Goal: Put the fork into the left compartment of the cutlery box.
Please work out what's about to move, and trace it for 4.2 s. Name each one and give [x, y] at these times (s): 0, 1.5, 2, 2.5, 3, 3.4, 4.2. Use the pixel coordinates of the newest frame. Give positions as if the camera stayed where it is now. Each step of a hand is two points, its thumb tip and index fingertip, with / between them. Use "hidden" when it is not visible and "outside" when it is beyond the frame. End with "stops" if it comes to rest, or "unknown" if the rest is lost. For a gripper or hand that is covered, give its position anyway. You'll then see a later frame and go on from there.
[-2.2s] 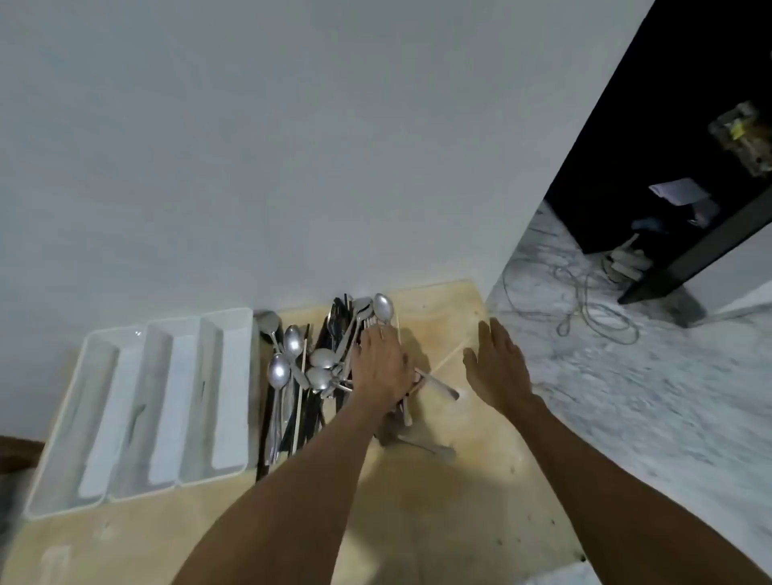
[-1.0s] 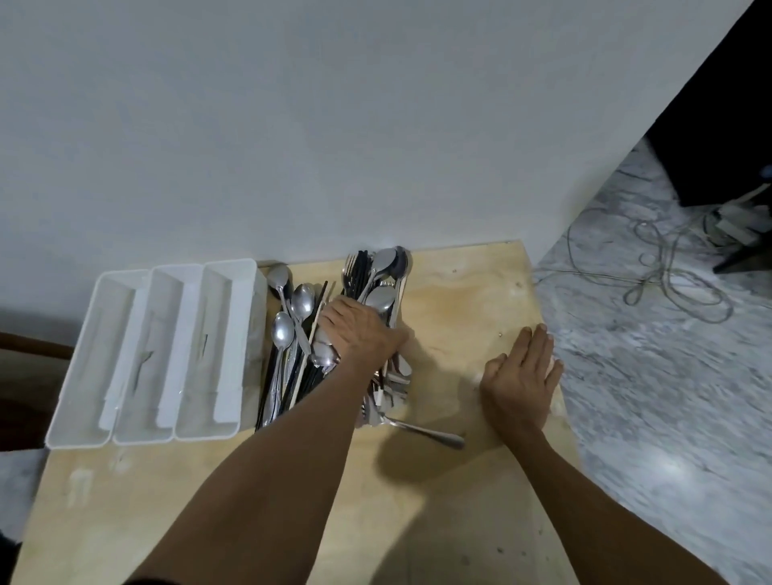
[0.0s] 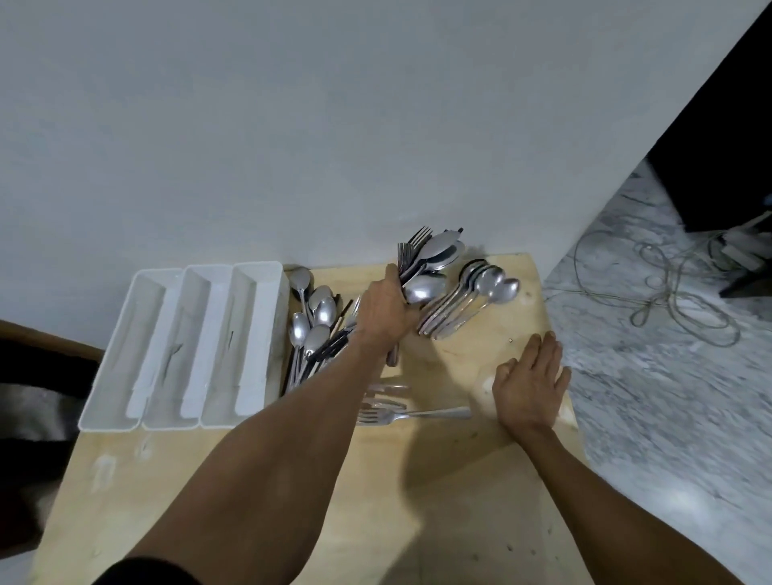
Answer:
bundle of cutlery with black chopsticks: [392, 296] [88, 317] [85, 324] [98, 335] [53, 338] [1, 356] [78, 335]
left hand: [423, 300]/[398, 284] [147, 276]/[124, 280] [137, 291]/[128, 295] [153, 288]/[142, 296] [111, 293]/[103, 296] [63, 303]/[45, 314] [130, 294]/[121, 302]
right hand: [515, 366]/[536, 349] [207, 325]/[212, 335] [102, 338]/[120, 346] [153, 319]/[143, 329] [167, 303]/[158, 315] [144, 354]/[139, 355] [72, 332]/[99, 349]

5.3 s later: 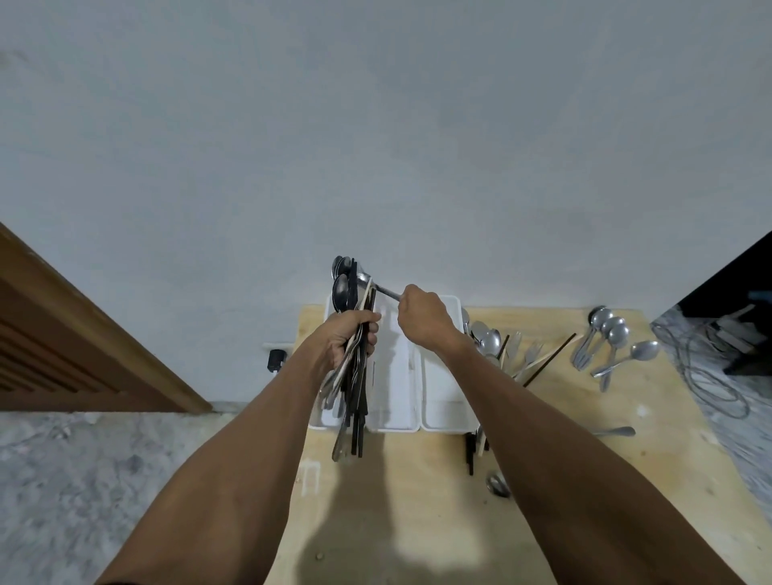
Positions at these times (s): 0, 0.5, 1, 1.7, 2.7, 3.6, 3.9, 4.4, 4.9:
bundle of cutlery with black chopsticks: [352, 347] [319, 355] [318, 351] [341, 331] [329, 352] [367, 335] [356, 340] [343, 350] [362, 339]
steel fork: [384, 289] [388, 297] [360, 353] hidden hidden hidden hidden hidden hidden
steel spoon: hidden hidden hidden hidden hidden [397, 277] [415, 277] [388, 375] [387, 381]
left hand: [380, 321]/[373, 323] [344, 325]/[336, 327] [329, 319]/[326, 322] [341, 308]/[334, 307] [348, 308]/[338, 325] [396, 323]/[380, 321] [378, 335]/[368, 336] [359, 345]/[352, 352] [363, 342]/[358, 334]
right hand: [407, 301]/[406, 307] [417, 327]/[412, 322] [373, 336]/[376, 357] [406, 370]/[392, 374] [379, 330]/[379, 339] [406, 263]/[409, 274] [443, 250]/[431, 259] [401, 341]/[393, 357] [383, 281]/[392, 298]

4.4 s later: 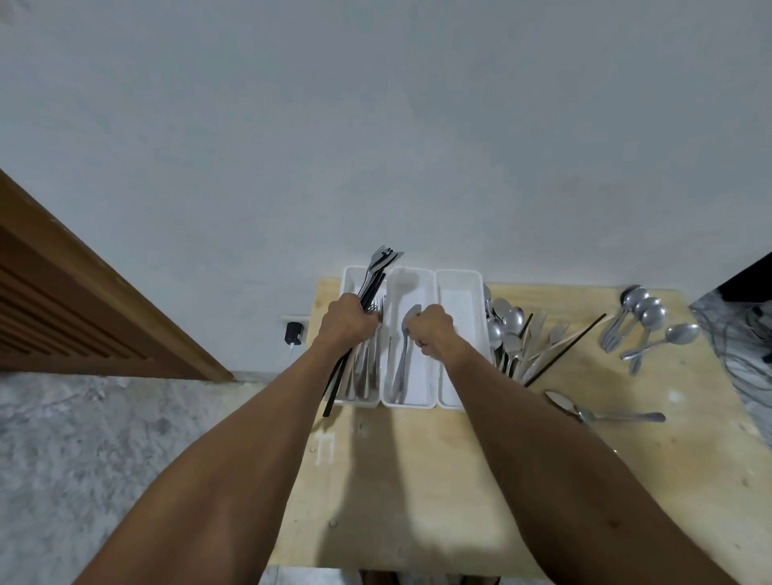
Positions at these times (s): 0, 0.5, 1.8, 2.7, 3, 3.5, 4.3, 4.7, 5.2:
bundle of cutlery with black chopsticks: [358, 323] [378, 313] [344, 353] [331, 347] [336, 347] [349, 335] [321, 329] [296, 306] [289, 272]
few steel spoons: hidden [400, 276] [406, 359] stops
steel fork: hidden hidden [384, 280] [373, 328] [367, 343] hidden hidden hidden hidden
steel fork: hidden hidden hidden hidden hidden [357, 304] [391, 293] [369, 337] hidden
left hand: [375, 319]/[367, 326] [379, 316]/[374, 308] [390, 311]/[373, 320] [340, 289]/[334, 306] [364, 301]/[353, 313] [376, 315]/[369, 309] [335, 287]/[325, 298] [287, 268]/[287, 285] [264, 238]/[279, 254]
right hand: [419, 316]/[410, 333] [401, 253]/[410, 271] [415, 272]/[412, 292] [383, 313]/[377, 317] [370, 279]/[370, 291] [369, 286]/[377, 285] [422, 249]/[421, 258] [383, 297]/[381, 309] [407, 329]/[395, 327]

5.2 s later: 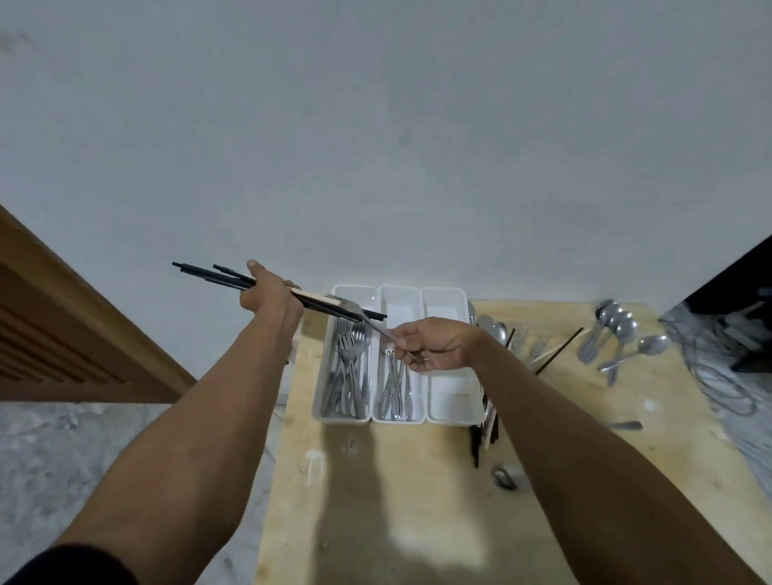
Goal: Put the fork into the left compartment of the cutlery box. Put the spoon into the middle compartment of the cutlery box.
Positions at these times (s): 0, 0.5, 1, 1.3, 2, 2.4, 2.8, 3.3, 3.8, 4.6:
bundle of cutlery with black chopsticks: [280, 292] [261, 298] [312, 300] [355, 306] [429, 326] [445, 347] [449, 359] stops
steel fork: [376, 327] [368, 356] [349, 367] hidden hidden hidden hidden hidden hidden hidden
single black chopstick: [555, 355] [555, 355] [555, 355] [555, 355] [555, 355] [555, 355] [555, 355] [555, 355] [555, 355] [571, 320]
steel spoon: [509, 478] [509, 478] [509, 478] [509, 478] [509, 478] [509, 478] [509, 478] [540, 484] [534, 420] [516, 367]
steel spoon: [570, 438] [570, 438] [570, 438] [570, 438] [570, 438] [570, 438] [570, 438] [570, 438] [556, 410] hidden
left hand: [256, 259]/[270, 274] [237, 261]/[253, 279] [297, 257]/[307, 280] [368, 270]/[362, 288] [456, 300]/[444, 313] [460, 323]/[448, 332] [456, 343]/[439, 345] [550, 435]/[508, 446] [569, 414]/[548, 397] [602, 349]/[573, 331]
right hand: [397, 346]/[385, 344] [374, 370]/[366, 374] [433, 309]/[401, 323] [446, 287]/[427, 301] [532, 277]/[519, 285] [642, 391]/[651, 394] [652, 425]/[669, 410] [659, 426]/[665, 418] [658, 428]/[667, 413] [658, 423]/[665, 410]

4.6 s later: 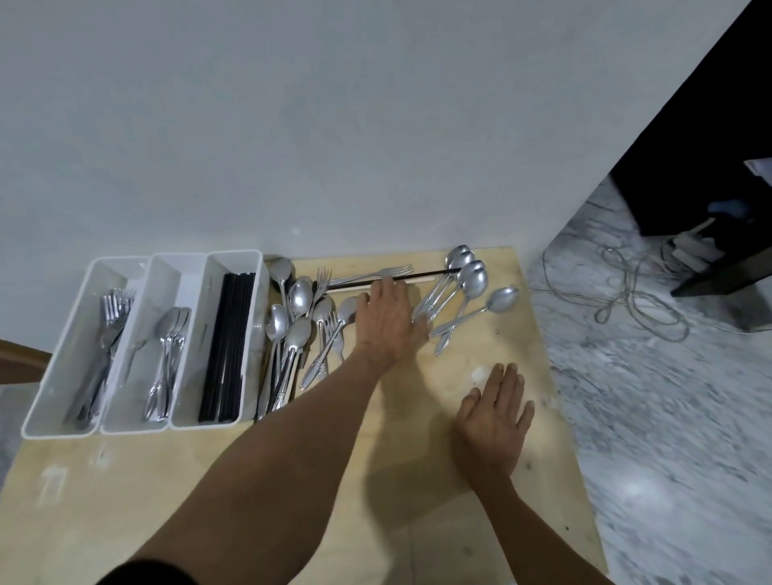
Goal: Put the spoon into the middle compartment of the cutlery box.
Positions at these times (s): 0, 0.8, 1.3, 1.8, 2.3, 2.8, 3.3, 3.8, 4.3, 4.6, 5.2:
bunch of spoons and mixed cutlery: [297, 335] [297, 335] [305, 339] [302, 340] [303, 347] [305, 344] [311, 330] [304, 342] [309, 343] [316, 344] [303, 350]
long steel fork: [335, 344] [335, 344] [359, 412] [362, 419] [351, 431] [355, 429] [364, 411] [364, 411] [364, 411] [379, 414] [358, 421]
single black chopstick: [392, 279] [374, 298] [354, 309] [344, 315] [331, 306] [358, 302] [340, 305] [321, 308] [333, 309] [330, 324] [326, 355]
small cluster of steel spoons: [458, 291] [446, 310] [410, 348] [408, 368] [391, 380] [363, 333] hidden hidden hidden hidden hidden
left hand: [425, 312]/[399, 291] [423, 332]/[419, 313] [410, 383]/[389, 326] [385, 390]/[388, 352] [342, 377]/[335, 359] [368, 342]/[356, 339] [388, 300]/[371, 272] [355, 354]/[294, 319] [360, 342]/[272, 332] [344, 347]/[303, 339] [313, 339]/[296, 340]

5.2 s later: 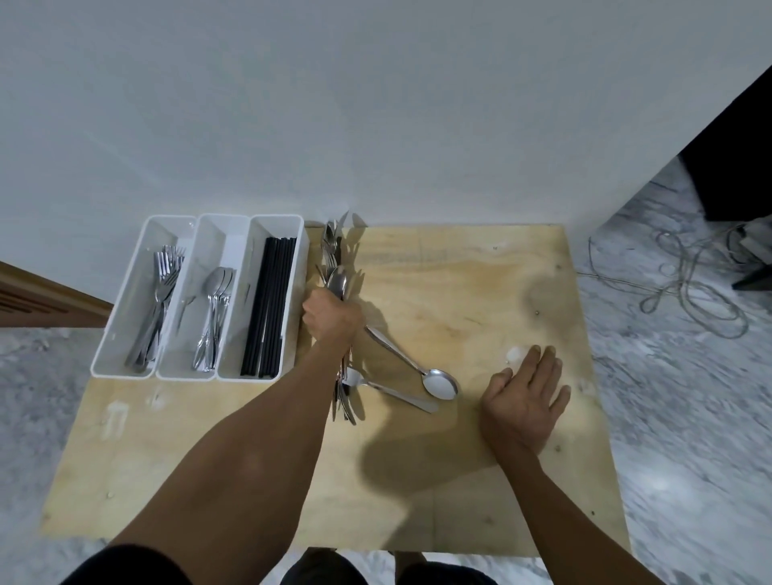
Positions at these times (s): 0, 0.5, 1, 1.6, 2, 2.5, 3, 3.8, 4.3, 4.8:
bunch of spoons and mixed cutlery: [338, 317] [326, 300] [280, 241] [100, 255] [16, 266] [15, 293] [41, 314] [70, 311] [67, 273] [46, 257]
long steel fork: [388, 390] [380, 386] [356, 379] [232, 354] [189, 339] [112, 323] hidden hidden hidden hidden
pair of steel spoons: hidden hidden hidden hidden hidden outside outside [131, 298] [9, 366] [9, 366]
steel spoon: hidden [333, 385] [303, 355] [187, 351] [106, 354] [57, 397] [35, 416] [55, 408] [128, 346] [169, 312]
single black chopstick: [360, 323] [355, 349] [351, 324] [351, 324] [351, 324] [351, 324] [351, 324] [351, 324] [351, 324] hidden
left hand: [349, 307]/[332, 306] [337, 279]/[335, 283] [304, 235]/[296, 242] [115, 234]/[110, 238] [30, 242]/[13, 253] [44, 292]/[23, 293] [77, 303]/[44, 308] [101, 306]/[90, 301] [81, 261]/[85, 263] [50, 245]/[57, 246]
right hand: [512, 376]/[539, 356] [510, 377]/[537, 359] [508, 361]/[523, 353] [236, 330]/[265, 337] [212, 342]/[206, 356] [149, 327]/[155, 327] [88, 233]/[96, 246] [195, 291]/[201, 283] [111, 305]/[138, 327] [214, 327]/[201, 319]

